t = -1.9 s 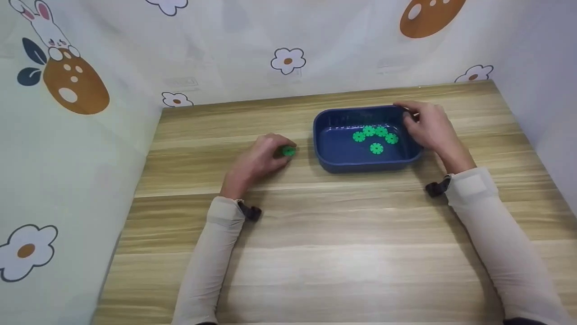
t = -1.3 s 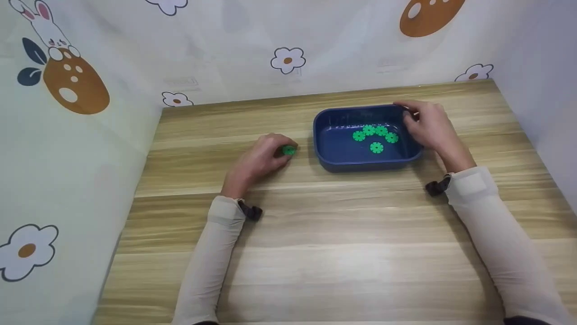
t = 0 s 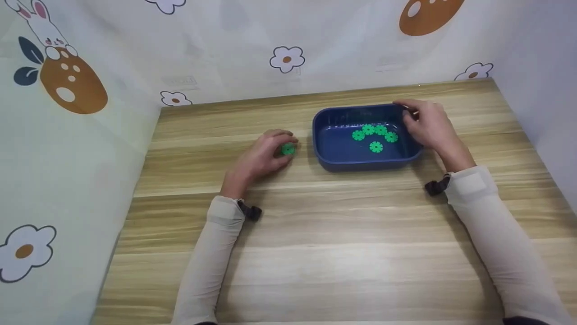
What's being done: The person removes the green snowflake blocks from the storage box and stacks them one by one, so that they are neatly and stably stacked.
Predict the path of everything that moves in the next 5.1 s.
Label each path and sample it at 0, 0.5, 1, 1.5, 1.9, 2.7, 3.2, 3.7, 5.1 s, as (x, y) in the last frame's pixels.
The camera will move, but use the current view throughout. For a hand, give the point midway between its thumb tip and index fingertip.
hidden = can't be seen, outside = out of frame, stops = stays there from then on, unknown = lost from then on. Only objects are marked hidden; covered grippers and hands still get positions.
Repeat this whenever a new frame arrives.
green snowflake block: (376, 146) (376, 146) (376, 146) (376, 146) (376, 146) (374, 147) (388, 152) (390, 151) (385, 147)
left hand: (291, 152) (313, 142) (351, 148) (372, 154) (376, 152) (373, 153) (377, 150) (389, 154) (381, 152)

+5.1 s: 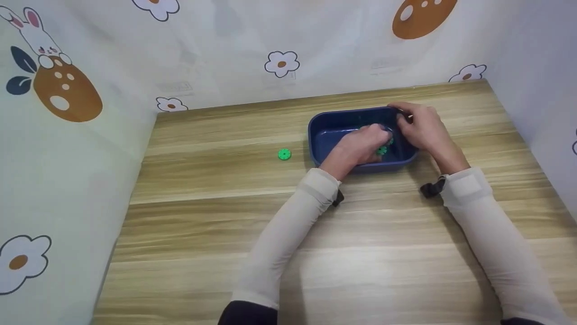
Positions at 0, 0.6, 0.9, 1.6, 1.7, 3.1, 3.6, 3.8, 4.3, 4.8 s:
green snowflake block: (381, 150) (375, 141) (368, 140) (339, 141) (336, 141) (281, 147) (283, 152) stops
left hand: (378, 154) (375, 144) (369, 146) (341, 147) (340, 147) (284, 152) stops

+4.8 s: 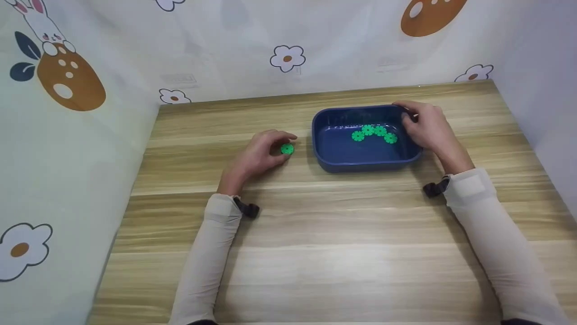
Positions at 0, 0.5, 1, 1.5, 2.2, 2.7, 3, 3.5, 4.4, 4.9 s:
left hand: (290, 150) (290, 150) (290, 138) (300, 132) (334, 131) (348, 125) (356, 126) (358, 133) (357, 140) (355, 143)

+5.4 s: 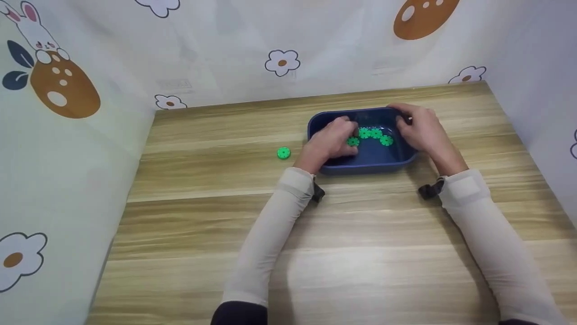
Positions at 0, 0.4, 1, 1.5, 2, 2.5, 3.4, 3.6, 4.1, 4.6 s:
green snowflake block: (353, 142) (353, 140) (350, 133) (335, 132) (310, 132) (283, 137) (281, 148) (282, 150) stops
left hand: (352, 147) (352, 145) (350, 137) (337, 136) (310, 137) (286, 140) (283, 152) (282, 154) stops

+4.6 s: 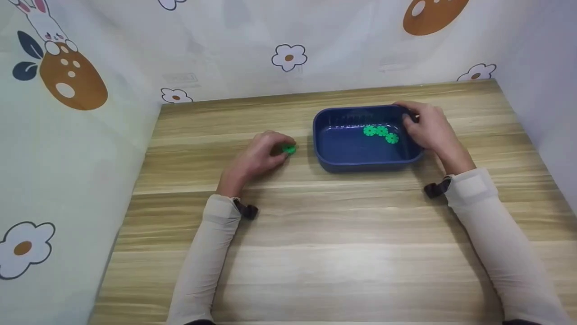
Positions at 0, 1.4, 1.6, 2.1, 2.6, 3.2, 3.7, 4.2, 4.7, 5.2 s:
left hand: (288, 153) (289, 154) (292, 147) (309, 136) (328, 127) (357, 126) (370, 130) (370, 137) (369, 141) (368, 141)

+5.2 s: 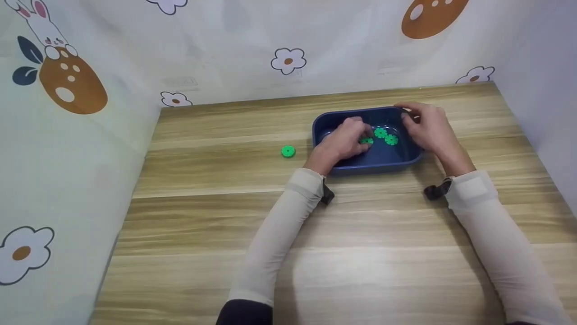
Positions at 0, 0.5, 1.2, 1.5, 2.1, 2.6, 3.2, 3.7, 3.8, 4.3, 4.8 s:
green snowflake block: (367, 141) (365, 142) (364, 138) (362, 134) (350, 130) (339, 133) (320, 132) (302, 136) (299, 136) (293, 138) (286, 144)
left hand: (367, 144) (366, 145) (364, 143) (363, 138) (352, 136) (342, 138) (322, 137) (303, 141) (300, 141) (294, 144) (288, 149)

